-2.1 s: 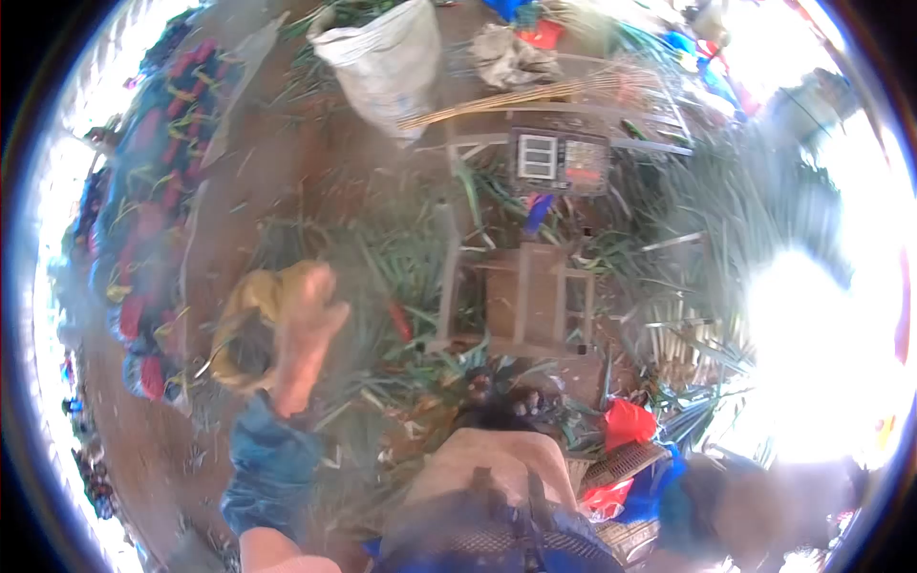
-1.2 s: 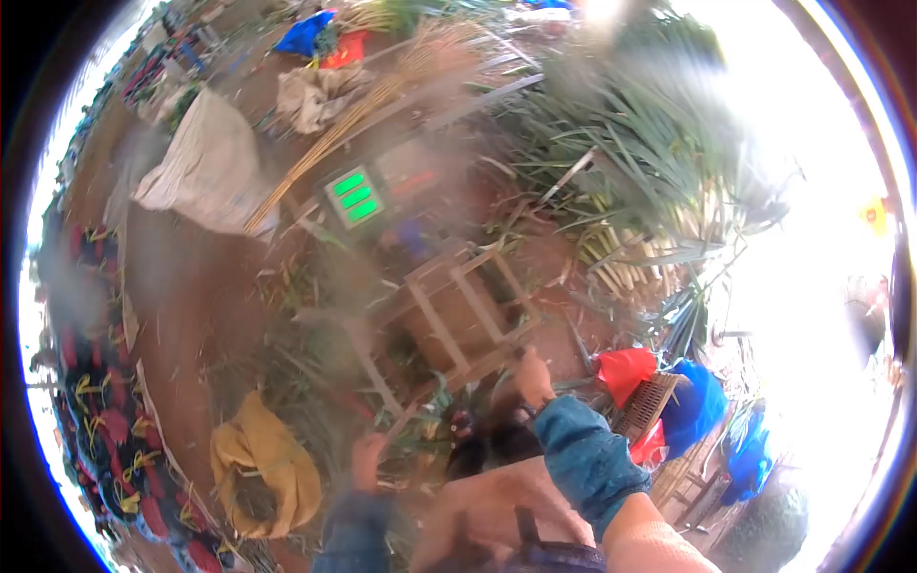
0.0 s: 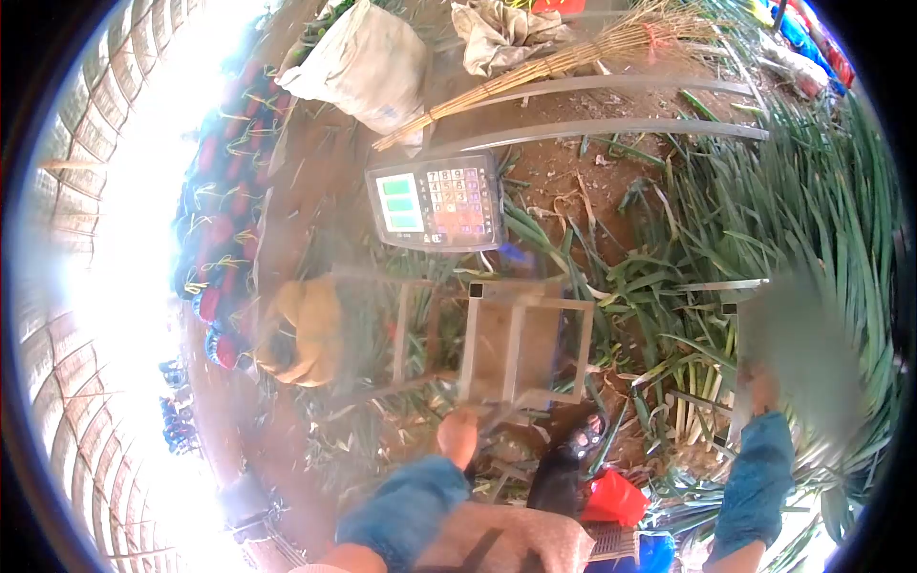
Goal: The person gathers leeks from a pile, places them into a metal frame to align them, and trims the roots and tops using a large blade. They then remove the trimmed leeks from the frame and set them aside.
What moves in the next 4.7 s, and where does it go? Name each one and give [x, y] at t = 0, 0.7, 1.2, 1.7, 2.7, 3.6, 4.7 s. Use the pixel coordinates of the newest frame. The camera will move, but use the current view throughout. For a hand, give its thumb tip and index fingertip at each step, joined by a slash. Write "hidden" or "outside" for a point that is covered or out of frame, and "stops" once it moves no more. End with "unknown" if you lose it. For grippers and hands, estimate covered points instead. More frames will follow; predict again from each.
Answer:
metal end plate with two rails: [745, 351] [754, 355] [776, 415] [783, 482] [685, 473] [692, 480] [689, 397]
right hand: [749, 368]/[763, 361] [754, 358]/[760, 358] [790, 416]/[796, 415] [796, 476]/[795, 482] [692, 486]/[693, 485] [696, 499]/[699, 489] [702, 403]/[705, 403]

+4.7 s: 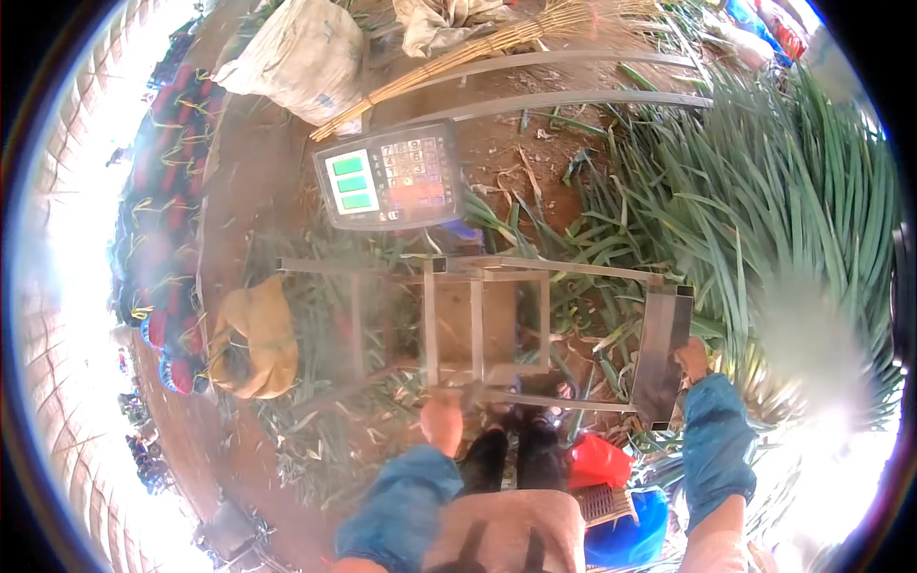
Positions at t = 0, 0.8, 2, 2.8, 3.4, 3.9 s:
metal end plate with two rails: [658, 351] [664, 339] [594, 335] [589, 341] stops
left hand: [452, 391]/[449, 399] [450, 391]/[447, 397] [455, 396]/[450, 399] [441, 497]/[438, 486] [477, 559]/[475, 554] [576, 461]/[574, 460]
right hand: [673, 355]/[675, 354] [681, 342]/[682, 336] [607, 338]/[606, 329] [540, 564]/[546, 560] outside [599, 491]/[602, 486]

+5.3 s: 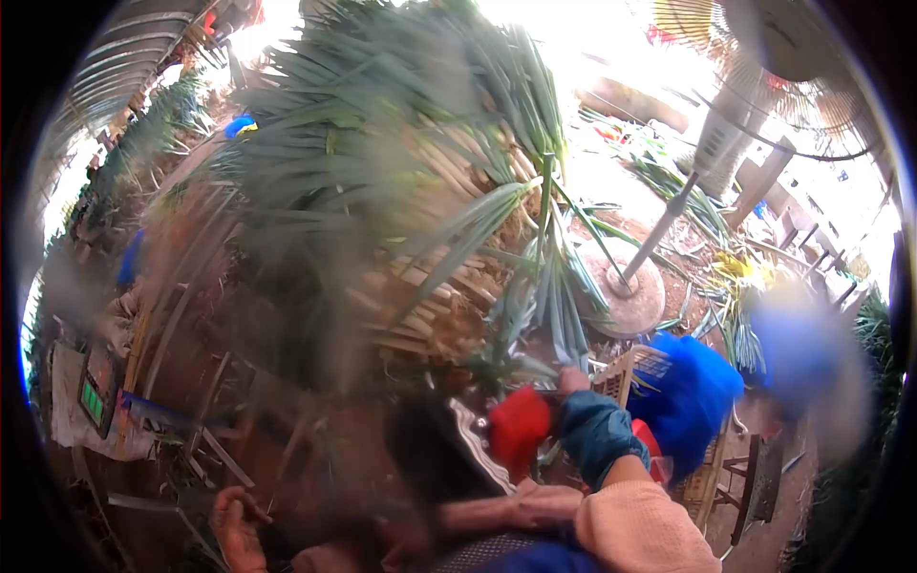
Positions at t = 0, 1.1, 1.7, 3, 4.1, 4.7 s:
bunch of leeks: [545, 294] [545, 294] [513, 288] [456, 318] [405, 344] [356, 278]
left hand: [230, 501]/[242, 493] [450, 264]/[431, 228] [496, 333]/[478, 308] [398, 350]/[408, 328] [439, 344]/[452, 345] [394, 303]/[391, 281]
right hand: [563, 375]/[564, 378] [558, 300]/[590, 290] [519, 288]/[528, 292] [486, 320]/[475, 287] [480, 372]/[473, 346] [485, 351]/[443, 271]

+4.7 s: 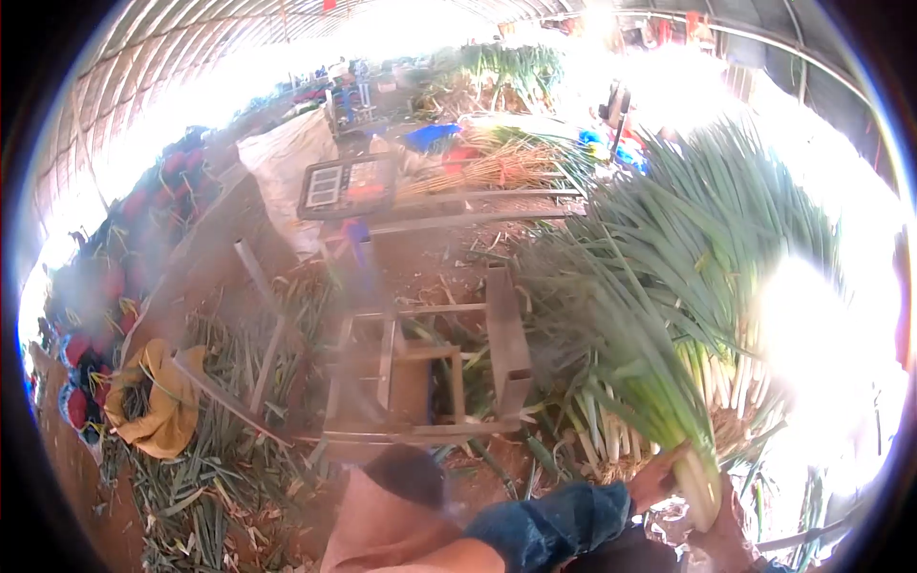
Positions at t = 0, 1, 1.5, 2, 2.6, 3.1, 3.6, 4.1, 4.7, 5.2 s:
bunch of leeks: [662, 401] [150, 282] [350, 330] [383, 334] [378, 329] [379, 327] [375, 333] [372, 344] [374, 358] [378, 356]
left hand: [692, 464]/[693, 440] [114, 281]/[142, 262] [327, 358]/[332, 342] [378, 365]/[385, 341] [381, 380]/[388, 355] [404, 330]/[411, 315] [379, 341]/[386, 320] [380, 354]/[387, 335] [392, 353]/[391, 342] [380, 332]/[379, 324]
right hand: [689, 541]/[727, 471] [265, 315]/[228, 256] [455, 358]/[436, 333] [452, 397]/[460, 386] [441, 387]/[440, 388] [468, 345]/[470, 343] [457, 318]/[456, 320] [609, 385]/[615, 380] [418, 386]/[415, 375] [423, 368]/[424, 364]

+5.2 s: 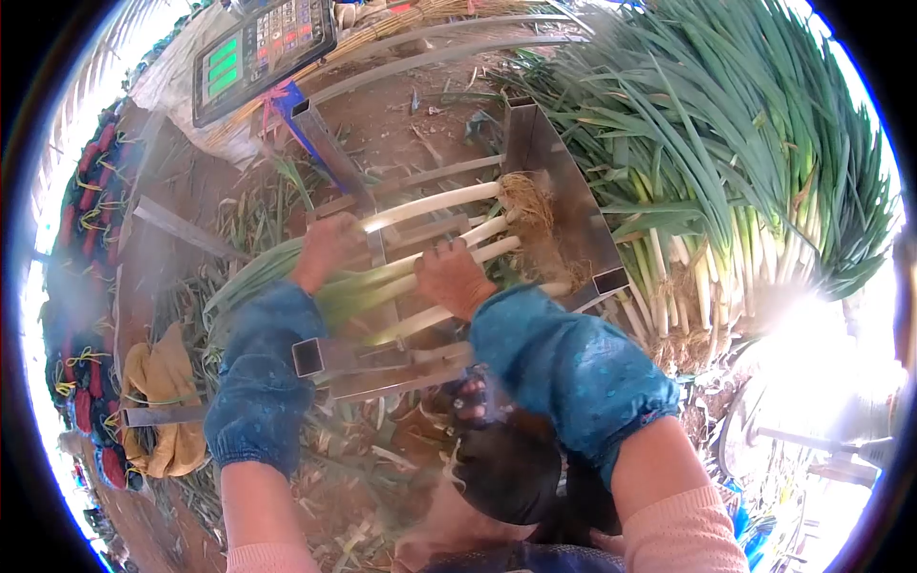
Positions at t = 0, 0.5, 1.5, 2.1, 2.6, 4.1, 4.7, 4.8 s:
bunch of leeks: [365, 269] [373, 294] [372, 303] [323, 306] [311, 314] [353, 301] stops
left hand: [360, 237]/[354, 224] [397, 276]/[387, 269] [332, 264]/[325, 258] [341, 337]/[334, 296] [322, 351]/[325, 340] [322, 561]/[317, 555] [420, 493]/[426, 469] [442, 496]/[456, 476]
right hand: [436, 271]/[436, 264] [464, 289]/[458, 261] [567, 395]/[557, 334] [459, 308]/[447, 256] [452, 313]/[451, 256] [467, 325]/[454, 273] [753, 310]/[765, 288] [736, 335]/[744, 324]

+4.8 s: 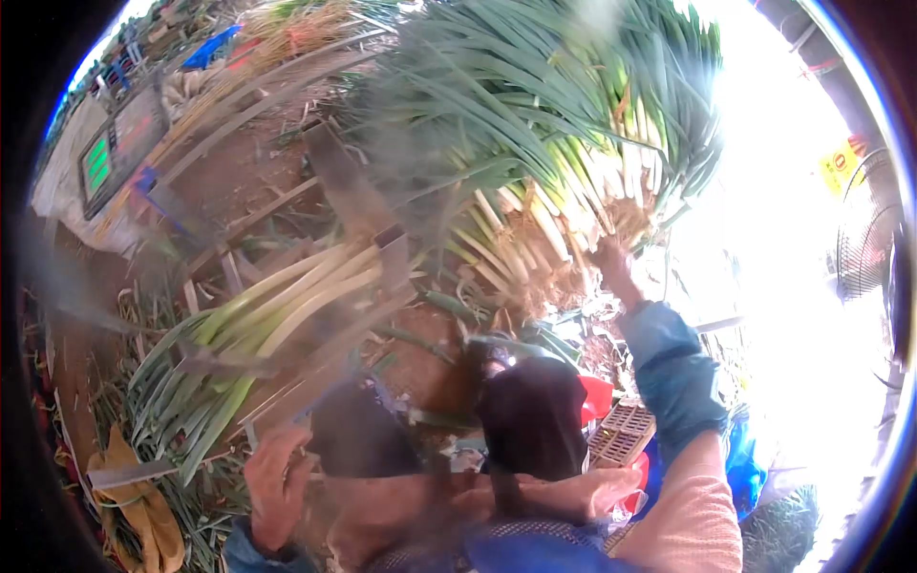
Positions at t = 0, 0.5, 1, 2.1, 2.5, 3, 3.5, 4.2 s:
bunch of leeks: hidden [515, 195] [524, 193] [483, 206] [520, 209] [613, 284] [571, 330] hidden
left hand: [308, 457]/[306, 431] [349, 387]/[345, 367] [448, 306]/[446, 293] [511, 295]/[513, 297] [518, 310]/[528, 316] [622, 306]/[637, 327] [624, 344]/[641, 304] unknown
right hand: [583, 252]/[590, 240] [540, 227]/[553, 212] [536, 240]/[552, 224] [512, 262]/[509, 257] [547, 270]/[533, 265] [700, 408]/[680, 375] [702, 480]/[713, 416] unknown

